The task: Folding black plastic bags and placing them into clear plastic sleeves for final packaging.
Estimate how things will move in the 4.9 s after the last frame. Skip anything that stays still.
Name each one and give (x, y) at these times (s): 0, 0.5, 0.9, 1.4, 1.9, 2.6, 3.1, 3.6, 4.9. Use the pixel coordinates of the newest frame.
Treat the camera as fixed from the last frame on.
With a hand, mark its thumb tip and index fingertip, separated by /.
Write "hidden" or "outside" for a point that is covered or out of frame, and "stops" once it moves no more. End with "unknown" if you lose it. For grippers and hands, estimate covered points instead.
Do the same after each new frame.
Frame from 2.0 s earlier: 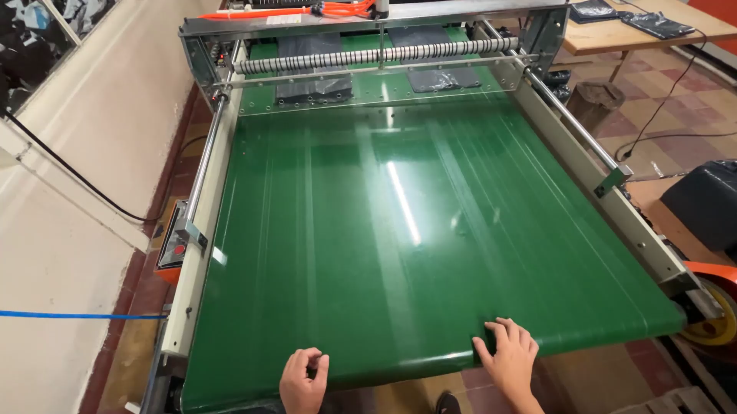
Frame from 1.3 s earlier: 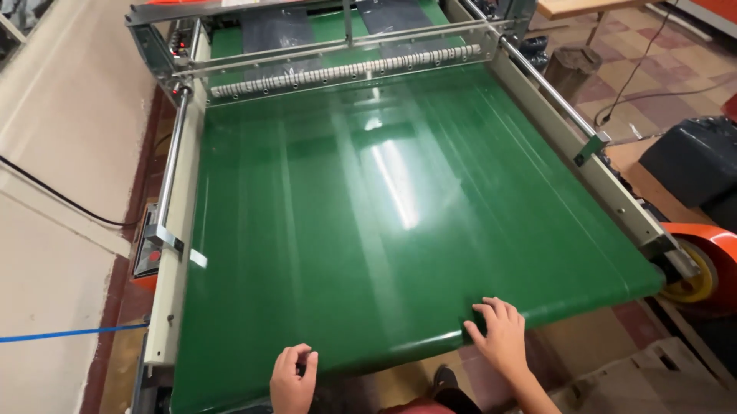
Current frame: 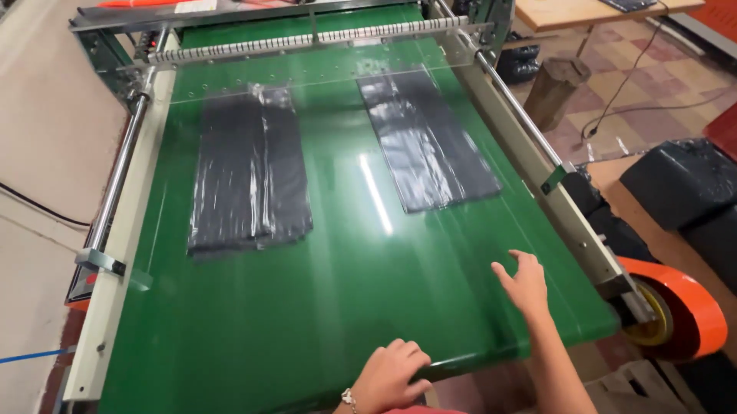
black plastic bag stack: (426, 138) (426, 138) (457, 215) (457, 215) (455, 209) (428, 245) (426, 244) (428, 242) (433, 269)
left hand: (427, 384)/(425, 366) (460, 358)/(461, 317) (465, 342)/(455, 314) (468, 336)/(453, 313) (433, 304)/(437, 302) (379, 225)/(380, 236) (380, 244)/(369, 246) (418, 229)/(418, 233) (385, 263)/(367, 247)
right hand: (495, 264)/(512, 251) (511, 263)/(548, 263) (529, 277)/(566, 270) (533, 268)/(535, 267) (548, 253)/(539, 242) (460, 192)/(462, 189) (447, 201)/(452, 183) (447, 196)/(446, 188) (493, 288)/(483, 283)

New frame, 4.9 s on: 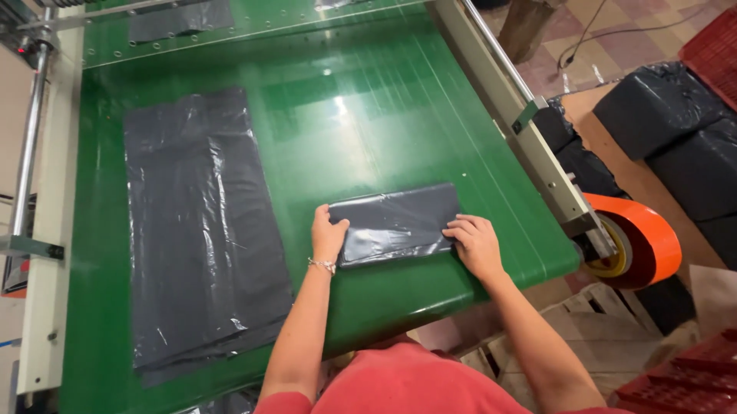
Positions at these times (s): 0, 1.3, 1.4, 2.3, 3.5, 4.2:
black plastic bag stack: (395, 224) (403, 261) (413, 245) stops
left hand: (346, 221)/(327, 206) (390, 256)/(394, 271) (366, 218)/(371, 248) (240, 289)/(209, 268) (220, 291)/(203, 274) (165, 367)/(150, 337)
right hand: (456, 239)/(446, 235) (431, 308)/(398, 291) (432, 279)/(433, 287) (272, 255)/(284, 253) (220, 267)/(247, 265) (242, 277)/(257, 251)

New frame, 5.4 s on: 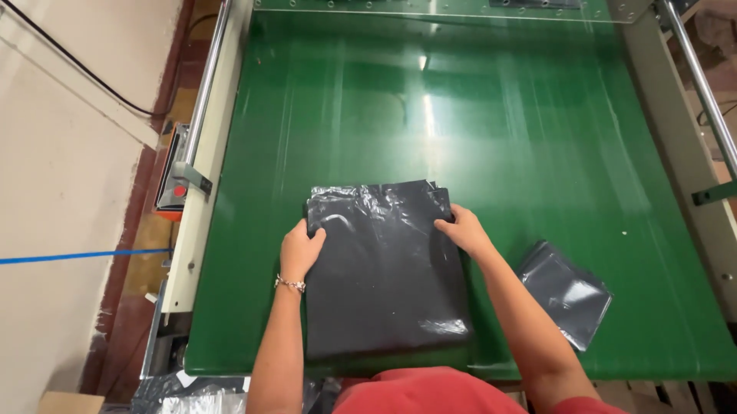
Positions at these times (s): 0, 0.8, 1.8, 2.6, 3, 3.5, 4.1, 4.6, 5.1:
black plastic bag stack: (383, 274) (385, 271) (382, 306) (386, 284) (388, 261) (393, 261) (389, 264) (392, 262) (412, 278)
left hand: (325, 232)/(317, 235) (389, 271)/(383, 264) (274, 263)/(320, 264) (332, 266)/(328, 259) (327, 253)/(319, 262) (364, 254)/(352, 232) (388, 272)/(364, 237) (345, 313)/(341, 317) (369, 256)/(368, 279)
right hand: (434, 225)/(439, 217) (422, 214)/(430, 199) (460, 317)/(441, 310) (442, 257)/(448, 249) (442, 228)/(442, 217) (393, 238)/(392, 215) (373, 255)/(392, 221) (380, 322)/(370, 279) (430, 319)/(417, 320)

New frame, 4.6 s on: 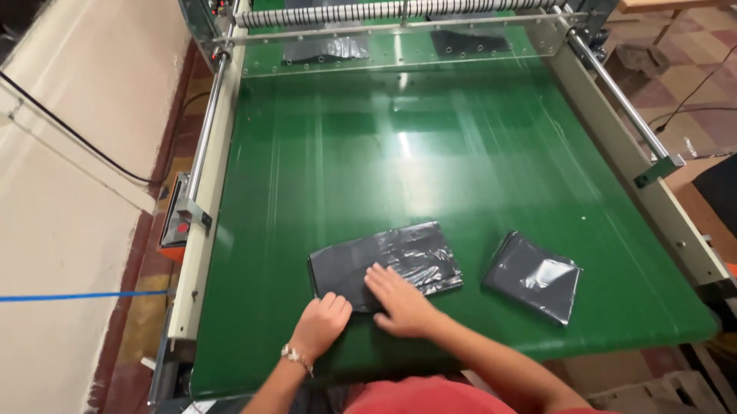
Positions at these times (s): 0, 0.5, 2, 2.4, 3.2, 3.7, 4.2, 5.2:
black plastic bag stack: (532, 277) (532, 277) (525, 285) (535, 295) (421, 288) (412, 293) (412, 294) (395, 304)
black plastic bag stack: (385, 267) (405, 281) (419, 283) (415, 283) (412, 292) (410, 302) (411, 304) hidden
left hand: (345, 312)/(342, 317) (361, 260)/(363, 282) (397, 264)/(385, 256) (391, 257)/(387, 260) (387, 260)/(387, 263) (420, 265)/(389, 268) (409, 285)/(392, 261) outside
right hand: (379, 319)/(365, 279) (424, 309)/(413, 314) (525, 285)/(549, 279) (545, 276)/(534, 272) (436, 279)/(425, 261) (422, 279)/(410, 265) (418, 280)/(412, 237) (405, 285)/(407, 274)

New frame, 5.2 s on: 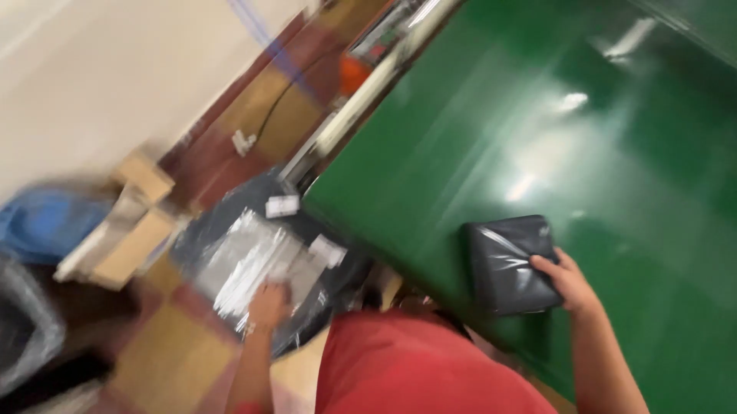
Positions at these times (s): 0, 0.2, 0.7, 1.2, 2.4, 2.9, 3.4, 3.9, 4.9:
black plastic bag stack: (512, 265) (516, 267) (519, 266) (530, 275) (600, 331) (582, 317) (546, 305) (543, 314) (551, 273)
clear plastic sleeve: (253, 267) (263, 264) (244, 251) (209, 229) (526, 217) (536, 218) (530, 212) (529, 228) (529, 226)
right hand: (534, 258)/(536, 250) (534, 261)/(532, 247) (533, 261)/(535, 244) (547, 271)/(547, 250) (613, 332)/(614, 323) (593, 312)/(600, 302) (558, 300)/(577, 278) (556, 300)/(560, 284) (593, 280)/(571, 264)

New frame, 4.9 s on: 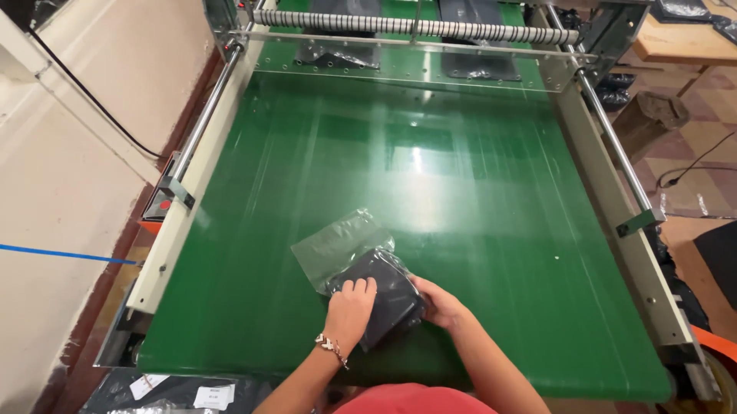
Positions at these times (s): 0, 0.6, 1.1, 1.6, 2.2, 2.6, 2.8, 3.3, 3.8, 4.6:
black plastic bag stack: (378, 297) (341, 265) (337, 264) stops
clear plastic sleeve: (355, 267) (347, 262) (356, 267) (357, 269) (338, 271) (338, 271) (338, 271) (342, 262) (341, 267) (340, 269)
white paper label: (214, 397) (214, 397) (214, 397) (213, 396) outside (300, 342) (364, 332) (425, 330) (401, 315) (312, 258)
left hand: (362, 303)/(369, 281) (361, 303)/(369, 285) (266, 404)/(263, 406) (213, 395)/(186, 397) outside (282, 345)/(283, 348) (351, 327)/(347, 330) (375, 316)/(367, 296) (373, 291)/(366, 293) (376, 279)/(381, 267)
right hand: (413, 281)/(400, 276) (374, 276)/(374, 277) (381, 280)/(385, 267) (407, 290)/(409, 291) (409, 278)/(408, 277) (310, 346)/(308, 336) (371, 332)/(372, 336) (431, 338)/(430, 339) (404, 323)/(404, 326) (369, 290)/(364, 276)

